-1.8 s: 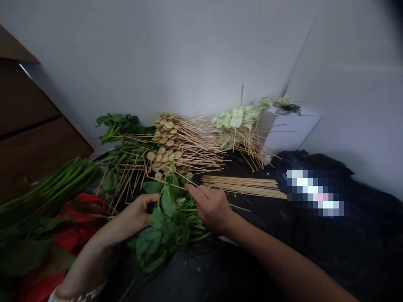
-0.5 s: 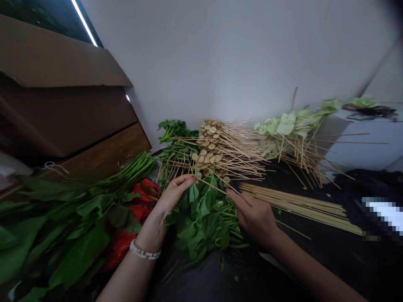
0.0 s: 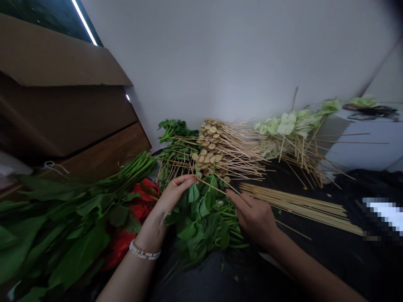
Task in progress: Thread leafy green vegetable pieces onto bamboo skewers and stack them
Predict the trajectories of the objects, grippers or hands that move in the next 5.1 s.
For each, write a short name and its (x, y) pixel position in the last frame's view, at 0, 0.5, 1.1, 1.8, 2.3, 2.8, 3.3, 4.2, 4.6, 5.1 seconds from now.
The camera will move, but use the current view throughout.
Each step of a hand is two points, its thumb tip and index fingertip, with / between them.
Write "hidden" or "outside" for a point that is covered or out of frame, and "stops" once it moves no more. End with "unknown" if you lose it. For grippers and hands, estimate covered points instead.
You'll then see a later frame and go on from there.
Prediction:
bamboo skewer with leafy greens: (220, 191) (220, 191) (220, 194) (218, 198) (235, 188) (238, 190) (235, 187) (225, 189) stops
small green leaf sprig: (194, 191) (193, 192) (195, 196) (200, 204) (212, 179) (217, 175) (216, 177) (203, 195) stops
green leaf with stem: hidden hidden hidden hidden hidden hidden (195, 189) (194, 177) (192, 183) (187, 185)
left hand: (197, 179)/(196, 178) (198, 180)/(197, 179) (203, 183)/(201, 184) (212, 194)/(211, 193) (194, 175)/(199, 181) (197, 185)/(200, 188) (195, 190)/(198, 190) (197, 177)/(198, 171) (200, 180)/(201, 177) (193, 176)/(189, 173)
right hand: (240, 203)/(227, 192) (240, 204)/(227, 192) (237, 205)/(225, 194) (235, 209)/(223, 198) (253, 191)/(245, 179) (259, 187)/(250, 175) (255, 190)/(246, 177) (242, 202)/(230, 191) stops

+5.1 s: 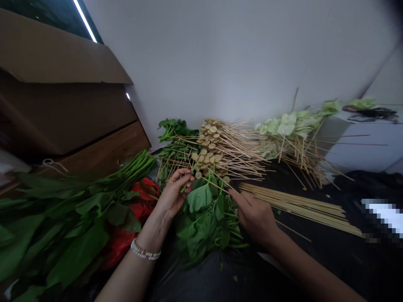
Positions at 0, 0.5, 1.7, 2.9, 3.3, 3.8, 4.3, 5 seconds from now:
bamboo skewer with leafy greens: (224, 190) (224, 189) (223, 190) (222, 191) (221, 192) (219, 195) (237, 191) (228, 187)
small green leaf sprig: (201, 196) (201, 197) (201, 197) (200, 198) (200, 200) (200, 202) (223, 169) (211, 189)
green leaf with stem: (187, 185) (191, 180) (194, 183) (190, 195) (188, 200) (187, 206) (209, 176) (189, 200)
left hand: (193, 175)/(189, 172) (192, 173)/(195, 169) (199, 179)/(199, 174) (200, 180)/(197, 176) (201, 182)/(198, 179) (204, 187)/(202, 184) (207, 186)/(208, 190) (199, 179)/(200, 177)
right hand: (241, 204)/(229, 192) (242, 203)/(229, 191) (241, 202)/(229, 191) (240, 203)/(228, 192) (240, 204)/(227, 193) (236, 206)/(226, 196) (257, 189)/(248, 177) (246, 199)/(234, 187)

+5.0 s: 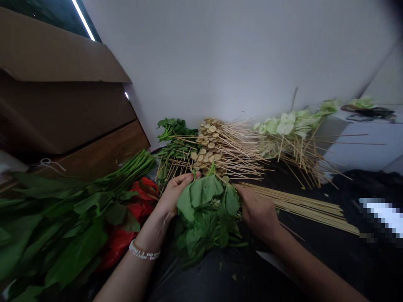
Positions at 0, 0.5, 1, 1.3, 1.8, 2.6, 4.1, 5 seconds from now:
bamboo skewer with leafy greens: (227, 186) (220, 192) (220, 192) (220, 192) (219, 193) stops
small green leaf sprig: (210, 189) (201, 200) (200, 200) (200, 200) (200, 202) (199, 206) (202, 209) (204, 209)
green leaf with stem: (188, 200) (184, 208) (183, 208) (183, 208) (183, 209) (184, 215) (189, 217) (191, 215)
left hand: (197, 178)/(199, 176) (196, 178)/(196, 174) (196, 178)/(195, 176) (197, 178)/(195, 176) (199, 180)/(197, 181) (207, 191)/(206, 192) (208, 189)/(208, 188) (204, 184)/(207, 190)
right hand: (245, 198)/(233, 187) (236, 204)/(226, 193) (236, 204)/(226, 193) (236, 203)/(226, 194) (236, 205)/(225, 195) (233, 209)/(221, 200) (232, 207)/(221, 199) (234, 204)/(223, 197)

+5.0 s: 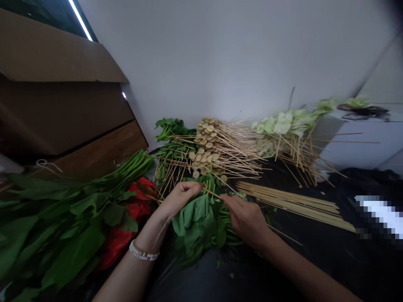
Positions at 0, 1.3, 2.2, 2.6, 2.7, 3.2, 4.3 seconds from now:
bamboo skewer with leafy greens: (215, 195) (237, 192) (217, 190) (217, 190) (217, 190) (216, 192) (212, 180)
green leaf with stem: (188, 215) (246, 151) (195, 209) (196, 207) (196, 207) (195, 210) (188, 195)
leafy green stem piece: hidden (199, 188) (187, 189) (187, 190) (187, 190) (189, 195) (181, 180)
left hand: (201, 183)/(205, 190) (199, 180)/(198, 177) (194, 177)/(193, 173) (195, 178)/(194, 175) (196, 179)/(194, 175) (198, 183)/(197, 181) (172, 170)/(183, 163)
right hand: (231, 203)/(220, 196) (247, 186)/(244, 197) (233, 202)/(221, 193) (234, 201)/(222, 192) (234, 200)/(222, 192) (233, 203)/(221, 194) (243, 189)/(235, 193)

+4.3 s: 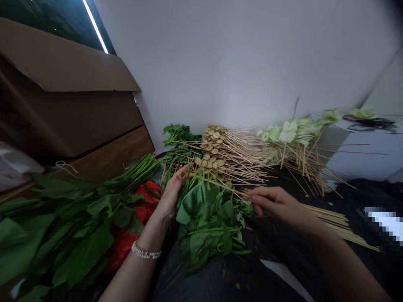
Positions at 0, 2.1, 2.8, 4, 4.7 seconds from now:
bamboo skewer with leafy greens: (220, 185) (183, 141) (187, 137) stops
bamboo skewer: hidden hidden hidden (260, 198) (246, 202)
broad green leaf with long stem: hidden hidden hidden (215, 215) (214, 198)
left hand: (182, 174)/(192, 168) (221, 219)/(221, 208) (212, 194)/(214, 194) (223, 230)/(226, 226) (212, 200)/(218, 200)
right hand: (250, 196)/(242, 200) (198, 142)/(197, 142) (251, 170)/(244, 170) (252, 191)/(247, 192) (247, 202)/(231, 189)

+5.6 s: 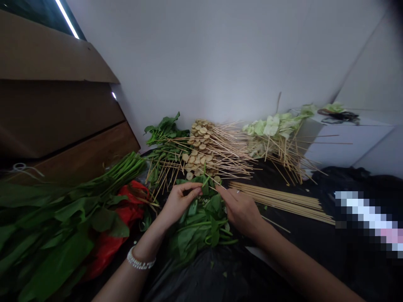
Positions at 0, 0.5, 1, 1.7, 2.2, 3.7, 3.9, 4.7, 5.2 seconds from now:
bamboo skewer: (238, 203) (242, 206) (242, 206) (239, 209) (232, 206) (253, 170) (252, 170) (250, 170) (223, 197)
broad green leaf with long stem: (198, 198) (198, 202) (198, 202) (199, 204) (200, 205) (222, 181) (221, 181) (220, 185) (190, 217)
leafy green stem piece: hidden hidden hidden hidden hidden (195, 187) (193, 185) (192, 179) (191, 182)
left hand: (202, 189)/(205, 187) (204, 192)/(204, 189) (204, 192)/(204, 189) (206, 195)/(207, 194) (207, 195)/(208, 194) (188, 187)/(191, 184) (207, 200)/(211, 200) (195, 182)/(192, 185) (199, 186)/(200, 183)
right hand: (227, 199)/(215, 188) (224, 202)/(213, 191) (224, 201)/(214, 190) (222, 203)/(214, 195) (219, 202)/(214, 197) (257, 171)/(250, 169) (256, 171)/(249, 169) (255, 174)/(247, 170) (222, 198)/(215, 198)

